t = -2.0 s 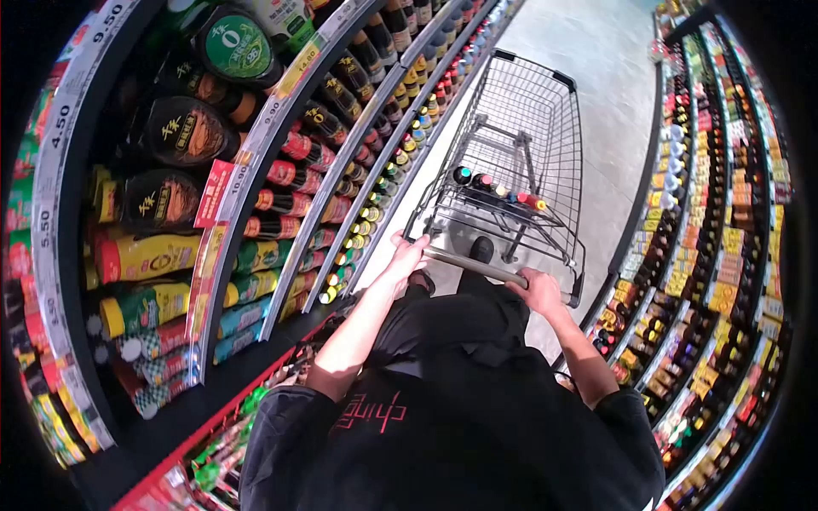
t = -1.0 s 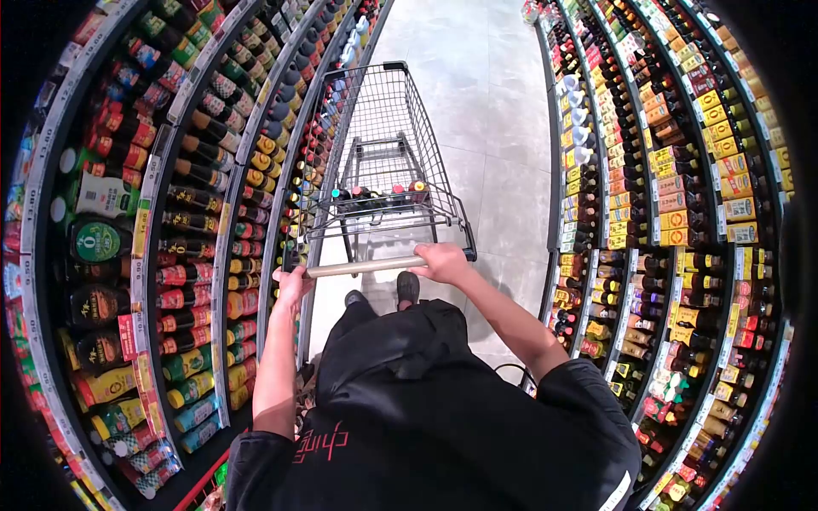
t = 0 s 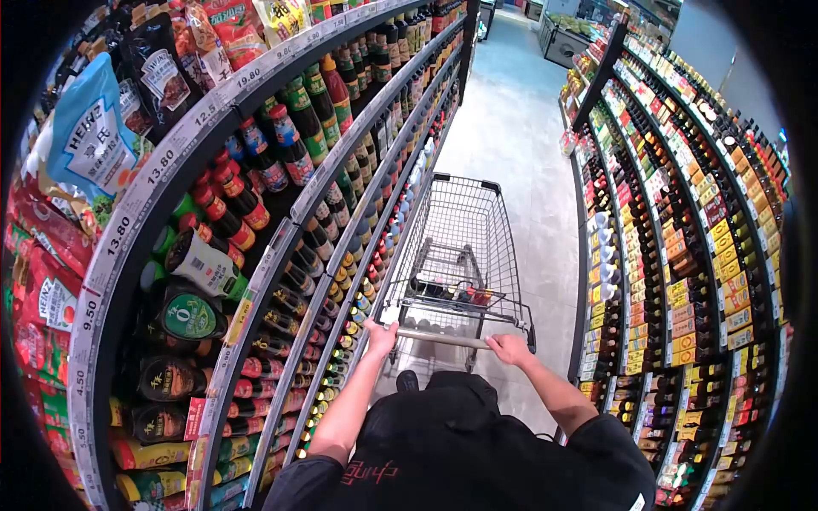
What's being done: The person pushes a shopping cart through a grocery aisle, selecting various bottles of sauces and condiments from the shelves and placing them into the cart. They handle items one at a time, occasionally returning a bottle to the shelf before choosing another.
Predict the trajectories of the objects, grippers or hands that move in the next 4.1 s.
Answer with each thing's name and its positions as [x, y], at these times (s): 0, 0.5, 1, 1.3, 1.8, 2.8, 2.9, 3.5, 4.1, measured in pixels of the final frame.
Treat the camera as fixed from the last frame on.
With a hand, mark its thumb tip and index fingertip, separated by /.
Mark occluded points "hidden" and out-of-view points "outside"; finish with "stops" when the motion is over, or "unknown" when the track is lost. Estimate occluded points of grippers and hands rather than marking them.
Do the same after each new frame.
metal shopping cart: [454, 262] [461, 252] [462, 242] [462, 239] [470, 231] [474, 219] stops
green-label sauce bottle with gold cap: [450, 293] [450, 293] [459, 266] [460, 272] [479, 204] [414, 133] [412, 131] [388, 58] [372, 65]
left hand: [395, 323]/[373, 318] [399, 293]/[379, 289] [403, 266]/[384, 261] [407, 258]/[390, 253] [410, 250]/[394, 244] [390, 145]/[403, 150] [385, 145]/[400, 150] [359, 206]/[367, 206] [358, 217]/[365, 217]
right hand: [487, 340]/[495, 348] [480, 295]/[487, 298] [460, 256]/[463, 254] [460, 254]/[462, 253] [490, 185]/[493, 188] [420, 89]/[421, 99] [415, 85]/[416, 95] [383, 43]/[390, 42] [367, 55]/[373, 55]

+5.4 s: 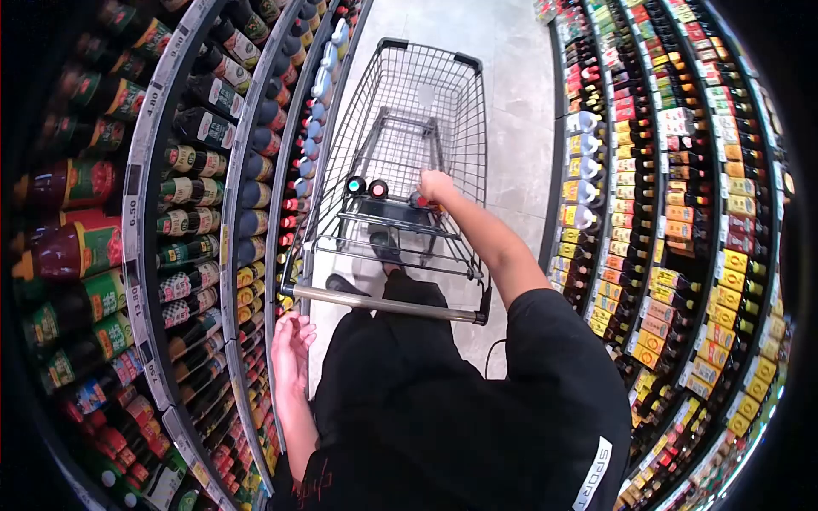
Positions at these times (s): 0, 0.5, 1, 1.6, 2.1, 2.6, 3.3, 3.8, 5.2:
blue-label sauce bottle with red cap: [419, 199] [421, 202] [417, 152] [145, 395] [131, 471] [122, 446] [116, 414] stops
left hand: [286, 320]/[296, 314] [305, 323]/[312, 318] [304, 277]/[309, 272] [165, 389]/[207, 385] [149, 459]/[141, 437] [146, 420]/[126, 413] [143, 399]/[124, 399] [143, 391]/[125, 388] [355, 306]/[354, 283]
right hand: [418, 183]/[422, 176] [414, 198]/[416, 195] [445, 129]/[451, 136] [75, 401]/[85, 367] [120, 509]/[107, 492] [116, 479]/[101, 463] [105, 442]/[82, 418] [309, 171]/[316, 156] [412, 193]/[410, 189]

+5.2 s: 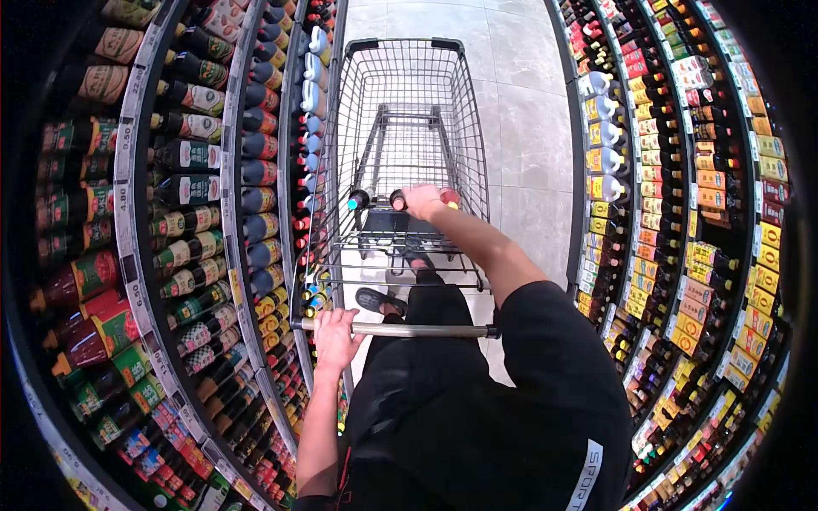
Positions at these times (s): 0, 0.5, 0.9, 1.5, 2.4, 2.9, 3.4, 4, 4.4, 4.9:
metal shopping cart: [404, 172] [402, 168] [393, 154] [397, 174] [393, 190] [377, 161] [370, 145] [361, 146] [371, 139] [385, 120]
red squeeze bottle with yellow cap: [450, 199] [443, 194] [427, 190] [364, 113] [44, 378] [63, 319] [86, 298] [91, 289] [91, 287] [82, 291]
left hand: [361, 334]/[357, 312] [361, 335]/[357, 315] [361, 335]/[358, 319] [363, 331]/[354, 322] [360, 315]/[348, 306] [359, 299]/[352, 291] [359, 274]/[356, 267] [355, 272]/[352, 266] [363, 268]/[356, 264] [350, 272]/[341, 255]
right hand: [412, 201]/[411, 196] [438, 193]/[439, 187] [422, 190]/[425, 177] [373, 89]/[391, 66] unknown

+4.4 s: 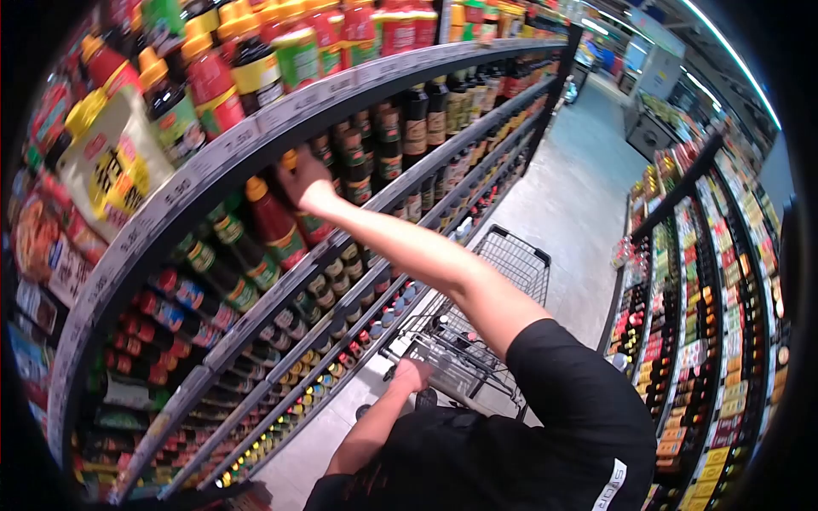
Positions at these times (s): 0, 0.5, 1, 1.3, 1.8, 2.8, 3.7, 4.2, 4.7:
metal shopping cart: [476, 319] [492, 314] [509, 304] [518, 301] [530, 291] [539, 241] [563, 214] [566, 200] [560, 189]
left hand: [426, 383]/[421, 379] [417, 379]/[417, 367] [427, 361]/[421, 354] [441, 349]/[435, 344] [461, 333]/[453, 327] [494, 277]/[487, 273] [524, 233]/[516, 231] [532, 219]/[526, 217] [536, 209]/[532, 208]
right hand: [277, 166]/[295, 152] [475, 375]/[474, 358] [498, 409]/[509, 410] [515, 399]/[518, 399] [531, 379]/[534, 379] [550, 326]/[552, 327] [576, 271]/[575, 274] [579, 254]/[581, 256] [584, 243]/[584, 244]

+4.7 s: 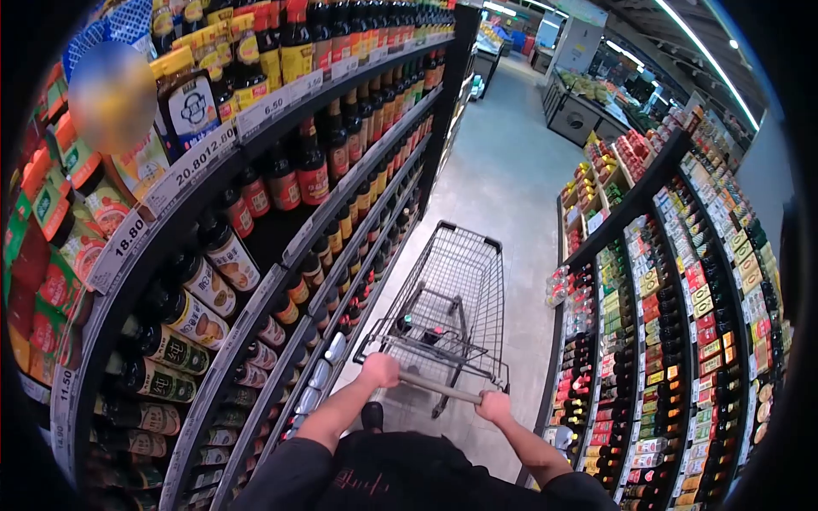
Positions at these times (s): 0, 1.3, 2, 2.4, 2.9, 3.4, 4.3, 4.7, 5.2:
metal shopping cart: [445, 307] [451, 273] [464, 269] [473, 267] [453, 273] stops
red-label soy sauce bottle with red cap: [432, 336] [443, 311] [467, 269] [492, 216] [417, 189] [338, 194] [277, 204] stops
left hand: [394, 380]/[389, 375] [420, 338]/[413, 338] [421, 333]/[415, 329] [448, 304]/[443, 302] [377, 224]/[412, 223] [302, 235]/[336, 227] [262, 220]/[256, 222] stops
right hand: [479, 405]/[481, 402] [440, 312]/[445, 301] [463, 259]/[465, 262] [489, 191]/[487, 204] [425, 129]/[423, 146] [332, 134]/[340, 150] [250, 167]/[252, 173] [245, 168]/[249, 171] [250, 172]/[257, 154]

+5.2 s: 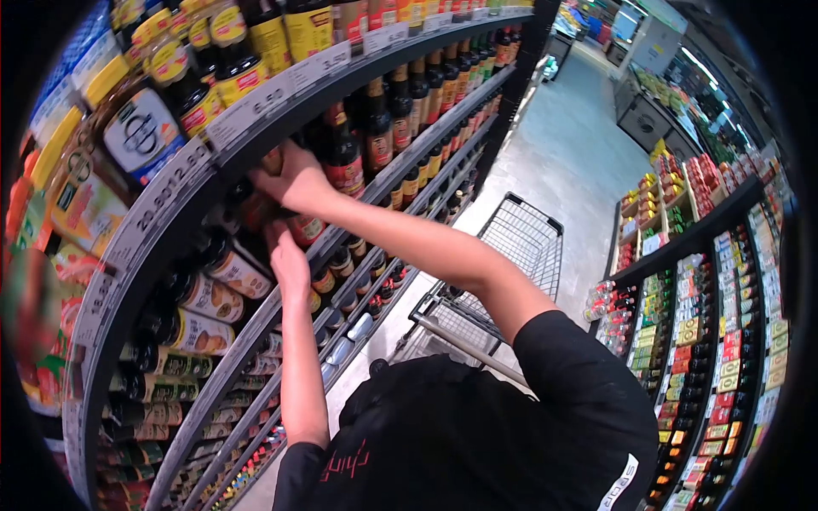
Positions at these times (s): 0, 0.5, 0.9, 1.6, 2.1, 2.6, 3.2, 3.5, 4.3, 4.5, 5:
metal shopping cart: [496, 281] [505, 279] [508, 274] [520, 252] [549, 234] [565, 226] [573, 209] [598, 172] [562, 198] [564, 194] [567, 184]
purple-neck soy sauce bottle with green cap: [459, 288] [459, 288] [459, 288] [482, 267] [584, 218] [660, 185] [630, 129] [601, 120] [606, 110] [612, 106] [606, 86]
left hand: [277, 223]/[274, 219] [439, 307]/[439, 305] [455, 316]/[443, 323] [471, 294]/[464, 299] [495, 256]/[484, 262] [518, 228]/[505, 234] [540, 182]/[540, 190] [559, 121]/[568, 134] [521, 217]/[508, 197] [522, 216]/[516, 195] [528, 204]/[522, 190]
right hand: [254, 174]/[266, 148] [495, 263]/[500, 252] [493, 285]/[495, 280] [477, 265]/[480, 262] [582, 207]/[580, 211] [670, 173]/[662, 179] [646, 115]/[638, 123] [616, 96]/[608, 103] [604, 96]/[601, 98] [612, 95]/[611, 97] [610, 77]/[606, 78]

